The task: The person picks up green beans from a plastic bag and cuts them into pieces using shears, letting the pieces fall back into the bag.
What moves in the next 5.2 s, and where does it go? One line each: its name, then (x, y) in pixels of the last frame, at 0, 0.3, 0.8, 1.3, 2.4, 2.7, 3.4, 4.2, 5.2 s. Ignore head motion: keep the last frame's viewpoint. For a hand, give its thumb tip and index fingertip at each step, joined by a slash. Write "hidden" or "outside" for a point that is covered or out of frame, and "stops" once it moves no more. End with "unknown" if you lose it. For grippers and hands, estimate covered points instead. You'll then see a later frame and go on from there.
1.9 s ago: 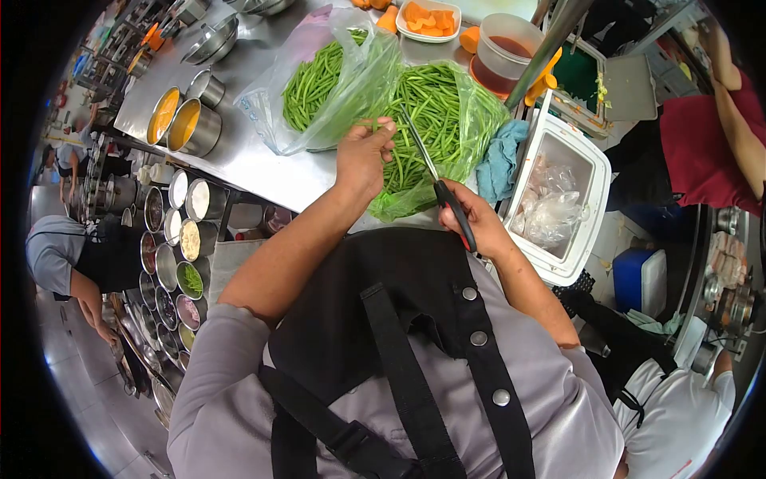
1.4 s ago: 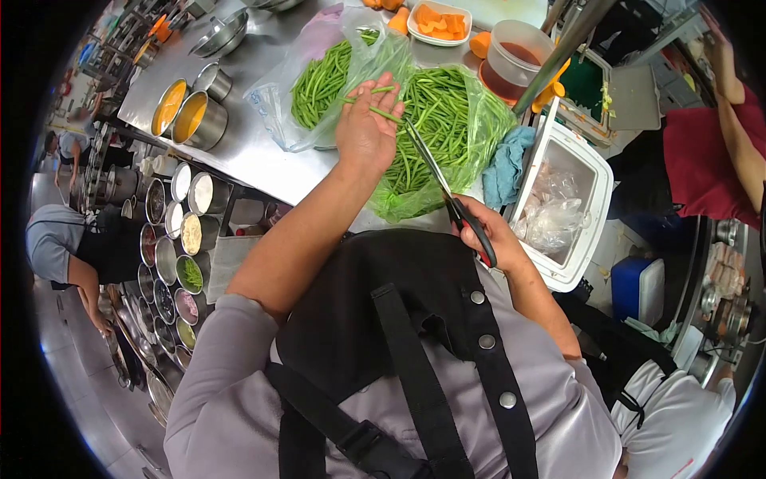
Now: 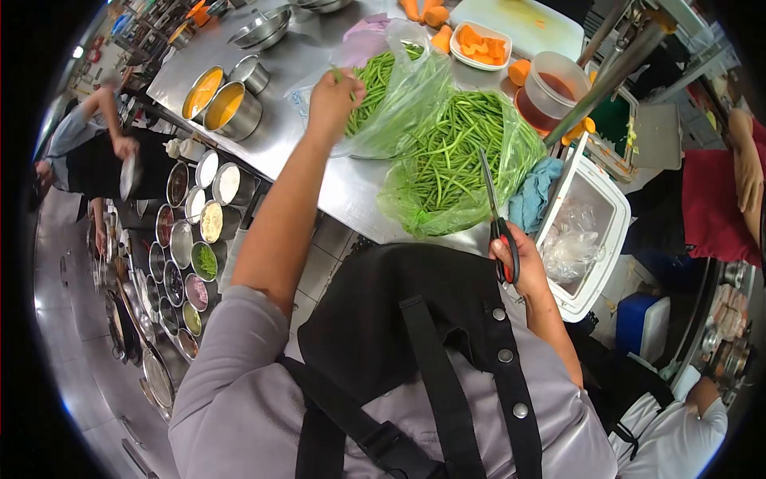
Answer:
black and red kitchen shears: (496, 218) (496, 224) (487, 222) (493, 228) (499, 233) (506, 229) (507, 227) (494, 225) (486, 197)
a few green beans: hidden hidden hidden (423, 136) (435, 152) (427, 155) (426, 154) (441, 156) (456, 189)
left hand: (352, 72)/(354, 71) (371, 111)/(371, 104) (416, 194)/(427, 176) (432, 142)/(434, 136) (438, 148)/(440, 144) (431, 156)/(433, 149) (431, 157)/(430, 147) (442, 164)/(442, 158) (459, 194)/(459, 187)
right hand: (492, 238)/(490, 223) (489, 247)/(493, 227) (479, 248)/(488, 225) (487, 250)/(489, 232) (492, 259)/(497, 234) (501, 258)/(503, 229) (504, 253)/(502, 226) (495, 253)/(492, 223) (480, 214)/(481, 199)

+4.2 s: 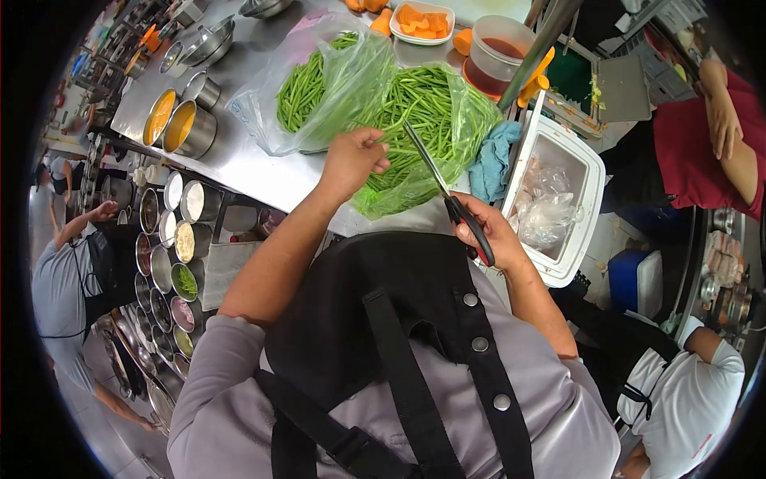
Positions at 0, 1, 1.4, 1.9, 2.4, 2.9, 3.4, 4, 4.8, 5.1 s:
black and red kitchen shears: (448, 196) (436, 169) (429, 157) (449, 199) (439, 186) (447, 202) (445, 203) (434, 194) (452, 204) (457, 206)
a few green beans: (385, 135) (406, 166) (414, 170) (370, 121) (379, 121) (355, 102) (349, 108) (354, 111) hidden hidden
left hand: (387, 143)/(387, 137) (409, 171)/(410, 164) (421, 169)/(422, 171) (381, 110)/(378, 110) (392, 116)/(391, 113) (356, 85)/(352, 82) (351, 89)/(345, 88) (356, 93)/(352, 91) (289, 80)/(284, 70) (403, 174)/(406, 162)
right hand: (452, 225)/(447, 195) (430, 188)/(433, 173) (420, 182)/(428, 158) (456, 226)/(449, 198) (439, 209)/(435, 189) (451, 229)/(445, 199) (449, 229)/(443, 201) (435, 217)/(431, 195) (453, 229)/(451, 203) (459, 229)/(457, 205)

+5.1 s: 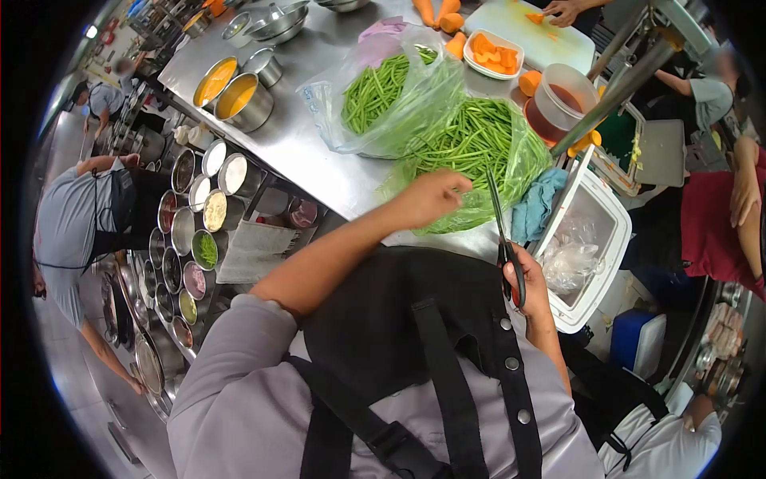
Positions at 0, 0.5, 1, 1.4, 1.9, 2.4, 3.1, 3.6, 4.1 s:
black and red kitchen shears: (503, 239) (496, 244) (507, 244) (499, 233) (496, 225) (493, 226) (497, 228) (501, 232) (505, 248)
green bean: hidden hidden hidden (428, 162) (452, 166) (447, 168) (383, 89) hidden hidden
left hand: (461, 200)/(465, 188) (359, 101)/(362, 91) (358, 60)/(361, 54) (441, 135)/(444, 130) (457, 159)/(458, 154) (455, 164)/(454, 160) (384, 80)/(385, 77) (447, 219)/(460, 209) (449, 132)/(450, 126)
right hand: (502, 262)/(502, 239) (495, 263)/(494, 241) (504, 263)/(505, 242) (497, 258)/(497, 231) (500, 252)/(491, 227) (490, 250)/(489, 226) (492, 257)/(496, 228) (500, 250)/(498, 234) (504, 264)/(499, 252)

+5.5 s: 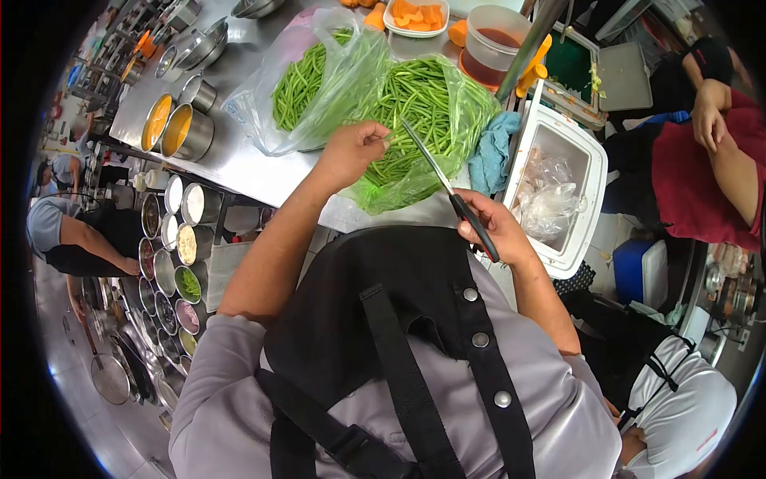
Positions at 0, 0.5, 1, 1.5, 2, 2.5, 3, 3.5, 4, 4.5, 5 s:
black and red kitchen shears: (452, 194) (454, 193) (451, 189) (441, 187) (446, 182) (454, 195) (459, 199) (458, 188) (469, 194) (459, 185) (458, 184)
green bean: (384, 139) (384, 123) (347, 111) (354, 117) (363, 124) (279, 84) hidden hidden hidden hidden hidden
left hand: (387, 141)/(387, 137) (385, 128)/(388, 124) (349, 107)/(347, 103) (356, 114)/(354, 108) (368, 122)/(367, 117) (275, 79)/(265, 67) (375, 146)/(371, 133) (380, 132)/(374, 125) (399, 130)/(397, 119) (394, 121)/(397, 122) (395, 134)/(391, 138)
right hand: (457, 222)/(452, 192) (454, 216)/(452, 198) (460, 214)/(449, 192) (444, 212)/(439, 192) (446, 205)/(444, 187) (456, 214)/(453, 199) (459, 217)/(456, 206) (458, 213)/(456, 188) (470, 215)/(467, 196) (458, 214)/(458, 187) (456, 214)/(456, 181)

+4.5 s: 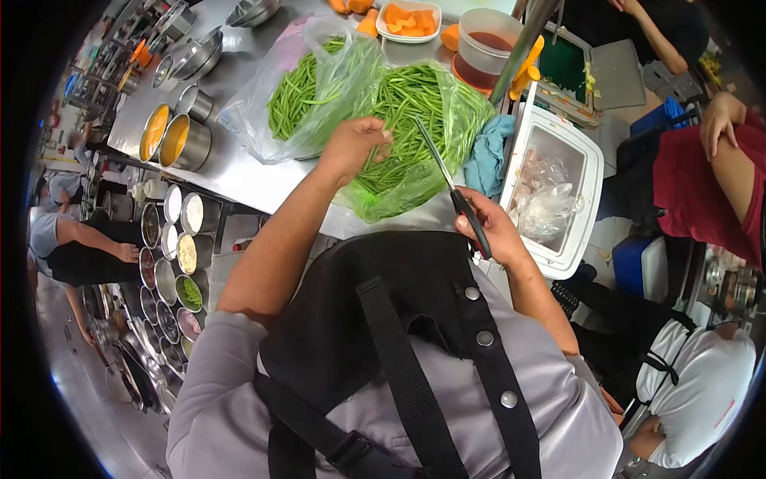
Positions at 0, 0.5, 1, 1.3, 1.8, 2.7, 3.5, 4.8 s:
green bean: (376, 146) (384, 150) (386, 131) (358, 109) (366, 109) (278, 89) hidden hidden
left hand: (389, 128)/(391, 128) (389, 141)/(386, 144) (387, 136)/(386, 133) (359, 101)/(353, 100) (372, 108)/(367, 100) (280, 89)/(271, 79) (331, 77)/(317, 76) (393, 144)/(391, 139)

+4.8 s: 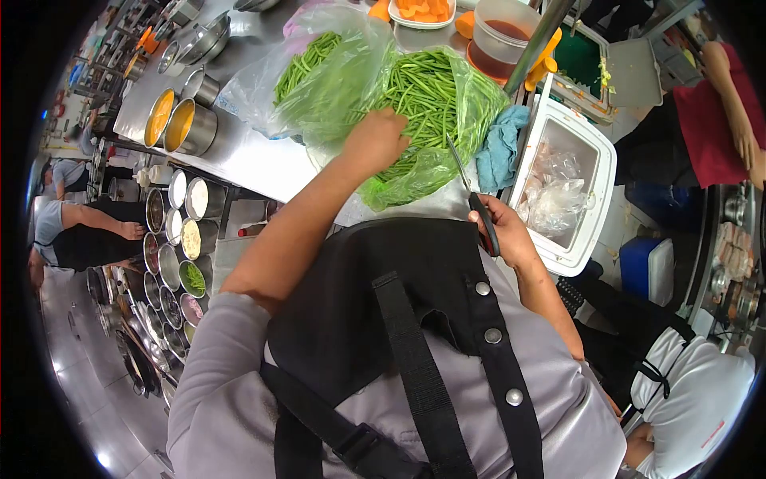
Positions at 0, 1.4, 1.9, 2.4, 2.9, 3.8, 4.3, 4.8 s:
black and red kitchen shears: (470, 193) (469, 193) (474, 193) (466, 187) (467, 188) (469, 183) (469, 186) (467, 177)
a few green beans: hidden hidden (390, 121) (394, 129) (377, 107) (379, 121) (391, 117) (386, 113)
left hand: (404, 131)/(402, 126) (383, 107)/(385, 102) (390, 125)/(387, 123) (401, 132)/(399, 124) (378, 105)/(370, 98) (380, 104)/(385, 103) (401, 127)/(387, 125) (401, 122)/(393, 122)
right hand: (468, 211)/(467, 197) (465, 214)/(464, 196) (474, 213)/(472, 194) (469, 213)/(464, 187) (474, 212)/(465, 189) (463, 210)/(464, 186) (469, 211)/(466, 184) (466, 200)/(462, 179)

